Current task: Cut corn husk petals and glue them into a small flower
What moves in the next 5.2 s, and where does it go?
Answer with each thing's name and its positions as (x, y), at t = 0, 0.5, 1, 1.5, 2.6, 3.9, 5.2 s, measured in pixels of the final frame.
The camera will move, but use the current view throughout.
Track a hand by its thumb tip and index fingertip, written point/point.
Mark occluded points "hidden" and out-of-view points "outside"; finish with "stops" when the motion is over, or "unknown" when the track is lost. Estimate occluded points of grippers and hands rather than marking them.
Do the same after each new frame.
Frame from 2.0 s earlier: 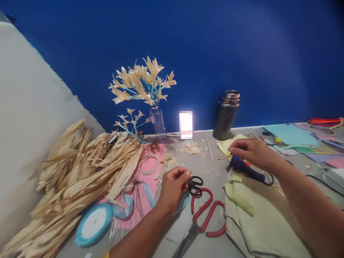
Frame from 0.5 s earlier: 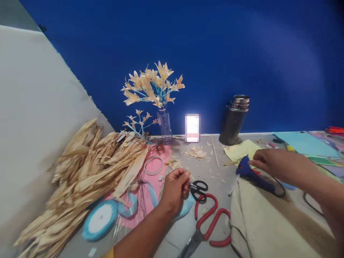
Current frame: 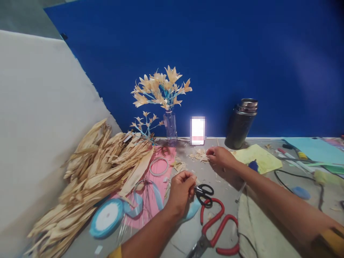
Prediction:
blue hot glue gun: (254, 167) (254, 167) (254, 167) (254, 167) (254, 167) (287, 173) (280, 157)
small corn husk flower on a thin stem: (195, 176) (194, 176) (197, 178) (192, 175) (201, 181) (229, 152) (232, 145)
small corn husk petal: hidden hidden hidden (202, 163) (205, 183) (233, 154) (237, 149)
left hand: (198, 175)/(194, 182) (198, 175)/(194, 181) (198, 174)/(194, 178) (195, 172)/(189, 175) (203, 181)/(198, 183) (231, 144)/(228, 146) (236, 146)/(231, 148)
right hand: (210, 158)/(207, 158) (208, 156)/(207, 157) (202, 179)/(201, 173) (206, 166)/(204, 165) (209, 186)/(202, 180) (275, 171)/(276, 175) (271, 157)/(262, 169)

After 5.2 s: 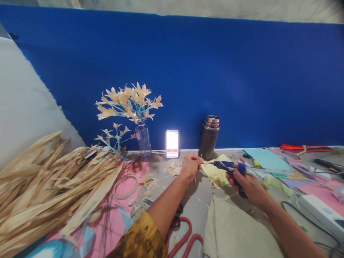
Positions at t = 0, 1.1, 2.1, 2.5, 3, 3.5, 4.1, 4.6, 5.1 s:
blue hot glue gun: (235, 170) (232, 171) (225, 193) (228, 195) stops
small corn husk flower on a thin stem: (202, 159) (201, 159) (208, 157) (219, 170) (222, 164) (224, 168) stops
small corn husk petal: (206, 163) (206, 162) (211, 163) (222, 170) (233, 159) (227, 166) hidden hidden hidden
left hand: (205, 159)/(201, 161) (204, 159)/(199, 161) (211, 160)/(206, 160) (220, 171)/(219, 172) (226, 167)/(219, 165) (227, 170)/(217, 161) (226, 169)/(222, 168) (226, 169)/(220, 168) (225, 171)/(220, 166)
right hand: (231, 170)/(227, 181) (229, 172)/(230, 185) (229, 188)/(225, 185) (222, 171)/(224, 178) (232, 160)/(232, 165) (229, 163)/(232, 169) (229, 164)/(231, 170) stops

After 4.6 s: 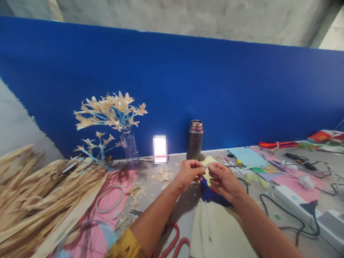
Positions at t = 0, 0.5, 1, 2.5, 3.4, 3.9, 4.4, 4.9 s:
small corn husk flower on a thin stem: (206, 168) (207, 168) (208, 169) (191, 187) (187, 181) (149, 187) (142, 186) (141, 185)
left hand: (208, 170)/(204, 169) (207, 172)/(204, 168) (209, 174)/(203, 167) (190, 191)/(189, 193) (188, 186)/(182, 187) (151, 195)/(146, 196) (143, 191)/(141, 195) (142, 191)/(140, 194)
right hand: (209, 165)/(212, 171) (209, 166)/(212, 172) (212, 164)/(216, 170) (194, 184)/(196, 190) (195, 181)/(194, 181) (189, 189)/(191, 197) (165, 182)/(167, 181) (167, 174)/(167, 177)

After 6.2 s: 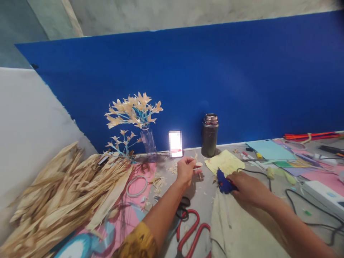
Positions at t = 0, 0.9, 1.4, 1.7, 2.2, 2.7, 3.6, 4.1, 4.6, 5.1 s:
blue hot glue gun: (226, 185) (240, 164) (240, 163) (238, 163) (240, 163) (238, 166) (235, 185) stops
small corn husk flower on a thin stem: (196, 158) (208, 153) (208, 152) (207, 152) (207, 152) (207, 152) (218, 166) (229, 164) stops
small corn husk petal: (199, 164) (212, 159) (213, 158) (212, 159) (212, 159) (211, 159) (220, 164) (231, 160) (228, 161) hidden
left hand: (199, 158)/(195, 161) (209, 155)/(206, 157) (211, 154)/(206, 157) (210, 154)/(205, 156) (210, 155)/(205, 157) (210, 154)/(205, 156) (221, 159)/(216, 161) (231, 164)/(227, 166) (229, 165)/(225, 166) (232, 165)/(228, 164)
right hand: (236, 189)/(229, 185) (238, 160)/(235, 173) (237, 160)/(237, 175) (236, 161)/(238, 177) (236, 160)/(239, 177) (232, 169)/(238, 177) (223, 162)/(222, 169) (232, 157)/(232, 160) stops

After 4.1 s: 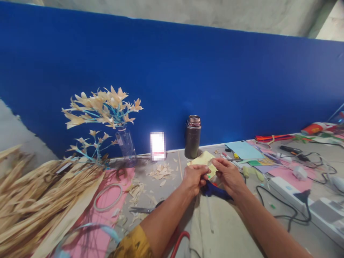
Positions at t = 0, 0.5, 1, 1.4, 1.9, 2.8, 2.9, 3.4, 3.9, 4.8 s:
right hand: (212, 160)/(212, 162) (210, 161)/(211, 162) (211, 160)/(212, 163) (211, 160)/(212, 163) (210, 161)/(212, 164) (210, 166)/(209, 163) (212, 166)/(211, 161) (213, 165)/(212, 169) (211, 165)/(212, 170) (210, 171)/(209, 173)

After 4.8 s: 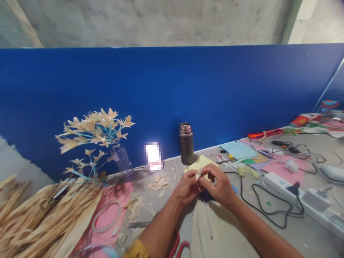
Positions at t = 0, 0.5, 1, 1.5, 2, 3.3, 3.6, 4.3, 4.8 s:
small corn husk flower on a thin stem: (198, 176) (198, 185) (189, 207) (185, 207) (187, 210) (181, 214) (183, 218) (185, 224) (178, 211)
left hand: (202, 178)/(199, 176) (198, 183)/(196, 182) (188, 206)/(186, 201) (187, 208)/(184, 207) (187, 209)/(187, 210) (179, 212)/(182, 206) (173, 206)/(172, 211) (182, 220)/(182, 226) (171, 208)/(172, 216)
right hand: (203, 177)/(203, 179) (201, 181)/(199, 183) (190, 202)/(187, 206) (188, 204)/(190, 209) (188, 202)/(193, 208) (184, 208)/(187, 217) (186, 210)/(185, 218) (186, 215)/(183, 221) (186, 211)/(186, 217)

